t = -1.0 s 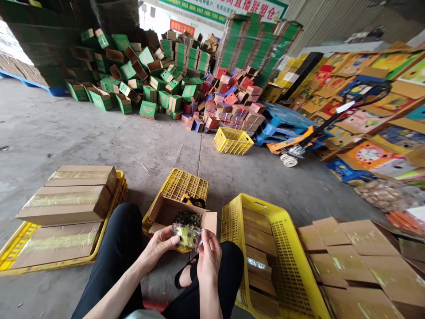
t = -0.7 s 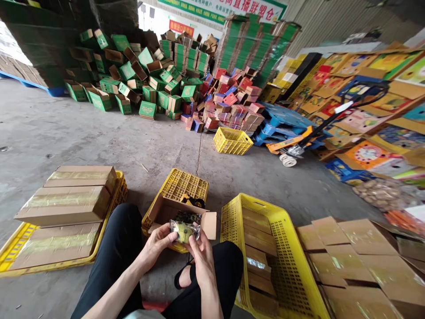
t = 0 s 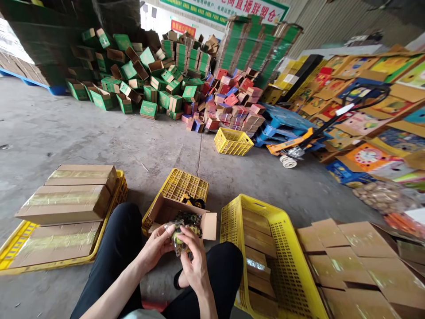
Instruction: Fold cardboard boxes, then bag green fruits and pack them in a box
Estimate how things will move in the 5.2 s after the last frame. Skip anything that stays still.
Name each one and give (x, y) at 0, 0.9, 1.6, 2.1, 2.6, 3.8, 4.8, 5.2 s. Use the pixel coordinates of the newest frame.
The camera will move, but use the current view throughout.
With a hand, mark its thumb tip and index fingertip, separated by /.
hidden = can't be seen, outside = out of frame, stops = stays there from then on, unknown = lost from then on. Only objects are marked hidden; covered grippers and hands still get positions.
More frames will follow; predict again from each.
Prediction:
green fruit in clear dotted bag: (181, 238) (176, 242) (176, 238) (182, 236) (177, 233) (181, 239) (170, 221) (171, 219)
left hand: (174, 226)/(179, 227) (171, 228)/(176, 228) (169, 222)/(175, 223) (171, 227)/(177, 224) (174, 236)/(172, 212) (172, 227)/(177, 228) (171, 216)/(168, 213) (167, 213)/(166, 206)
right hand: (185, 246)/(179, 233) (188, 241)/(187, 238) (187, 241)/(188, 239) (190, 241)/(189, 242) (189, 239)/(192, 226) (194, 236)/(194, 235) (205, 239)/(200, 236) (180, 247)/(184, 236)

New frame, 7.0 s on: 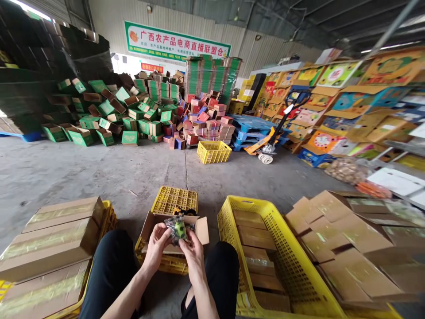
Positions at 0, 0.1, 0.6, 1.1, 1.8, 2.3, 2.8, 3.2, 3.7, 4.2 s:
green fruit in clear dotted bag: (177, 229) (176, 231) (170, 249) (171, 268) (178, 221) stops
left hand: (170, 229)/(168, 225) (168, 227)/(167, 219) (158, 243)/(168, 241) (155, 261)/(166, 251) (169, 217)/(172, 219) (173, 212)/(176, 213) (172, 209)/(177, 212) (172, 210)/(176, 213) (175, 218)/(178, 218) (175, 215)/(178, 220)
right hand: (180, 238)/(183, 227) (178, 241)/(182, 228) (181, 256)/(190, 231) (186, 268)/(188, 253) (185, 217)/(186, 222) (185, 217)/(184, 218) (187, 217)/(185, 220) (187, 218)/(185, 220) (187, 216)/(186, 221) (187, 218)/(186, 225)

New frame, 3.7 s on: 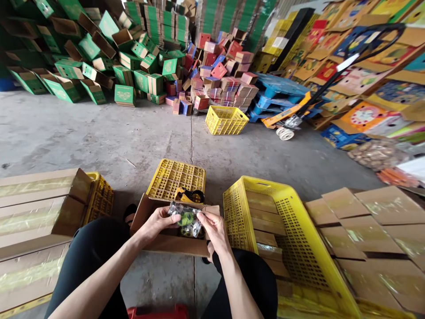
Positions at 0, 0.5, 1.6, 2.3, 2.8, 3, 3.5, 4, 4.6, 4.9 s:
green fruit in clear dotted bag: (186, 219) (186, 217) (184, 222) (184, 225) (174, 217) (165, 215) hidden hidden hidden hidden
green fruit in clear dotted bag: (190, 231) (190, 231) (190, 231) (190, 231) (190, 231) (190, 231) (186, 231) (184, 222) (188, 218) (187, 217)
left hand: (180, 214)/(184, 210) (179, 210)/(184, 212) (173, 219)/(181, 208) (181, 228)/(183, 212) (171, 220)/(176, 211) (160, 215)/(167, 205) (168, 218)/(177, 213) (183, 218)/(184, 213) (180, 216)/(181, 205) (177, 209)/(174, 213)
right hand: (198, 213)/(195, 217) (197, 214)/(194, 220) (195, 226)/(193, 211) (194, 218)/(192, 216) (197, 215)/(193, 214) (198, 226)/(191, 220) (189, 235)/(188, 222) (180, 229)/(180, 208) (198, 212)/(197, 214) (200, 212)/(200, 213)

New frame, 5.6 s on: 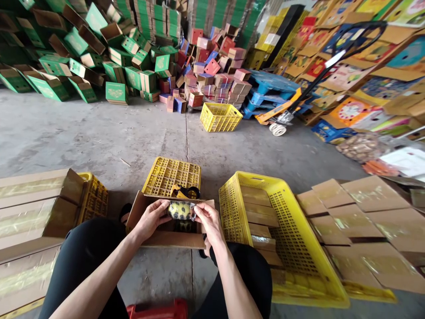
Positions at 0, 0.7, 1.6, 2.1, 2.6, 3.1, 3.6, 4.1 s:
left hand: (168, 200)/(170, 204) (173, 209)/(175, 204) (174, 211)/(178, 205) (175, 209)/(179, 204) (173, 209)/(174, 202) (176, 218)/(178, 203) (177, 219)/(178, 207) (180, 229)/(181, 209)
right hand: (195, 206)/(194, 209) (198, 204)/(192, 208) (193, 208)/(190, 210) (188, 212)/(185, 208) (187, 222)/(185, 206) (188, 216)/(188, 206) (184, 222)/(185, 203) (184, 221)/(188, 202)

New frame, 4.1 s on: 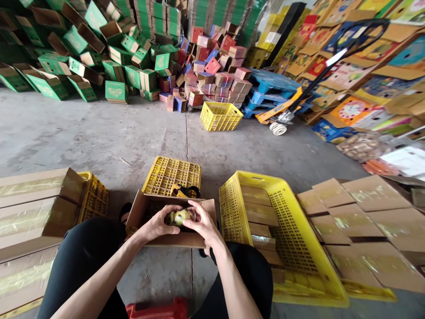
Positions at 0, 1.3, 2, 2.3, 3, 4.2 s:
green fruit in clear dotted bag: (181, 217) (177, 215) (160, 216) (160, 219) hidden hidden
left hand: (180, 228)/(181, 208) (174, 215)/(173, 206) (161, 219)/(160, 211) (151, 222)/(161, 214) (166, 216)/(177, 209) (177, 214)/(179, 207)
right hand: (184, 221)/(188, 202) (190, 212)/(188, 207) (190, 220)/(182, 217) (193, 223)/(184, 219) (191, 222)/(185, 215) (195, 213)/(194, 209)

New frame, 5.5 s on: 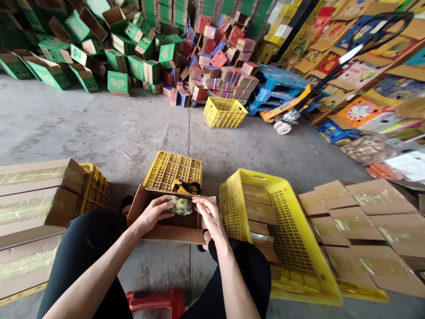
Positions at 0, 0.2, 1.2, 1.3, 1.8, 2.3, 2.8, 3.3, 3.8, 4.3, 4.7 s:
left hand: (174, 202)/(176, 199) (175, 209)/(178, 198) (179, 213)/(180, 196) (180, 215)/(183, 197) (178, 209)/(179, 201) (180, 219)/(183, 200) (180, 219)/(182, 204) (181, 220)/(183, 199) (180, 214)/(179, 195) stops
right hand: (197, 202)/(193, 203) (196, 202)/(193, 200) (189, 208)/(186, 202) (188, 209)/(187, 201) (187, 215)/(188, 197) (193, 206)/(192, 206) (197, 201)/(189, 202) (189, 213)/(188, 202) (188, 218)/(189, 198) (188, 215)/(188, 201) (189, 212)/(192, 208)

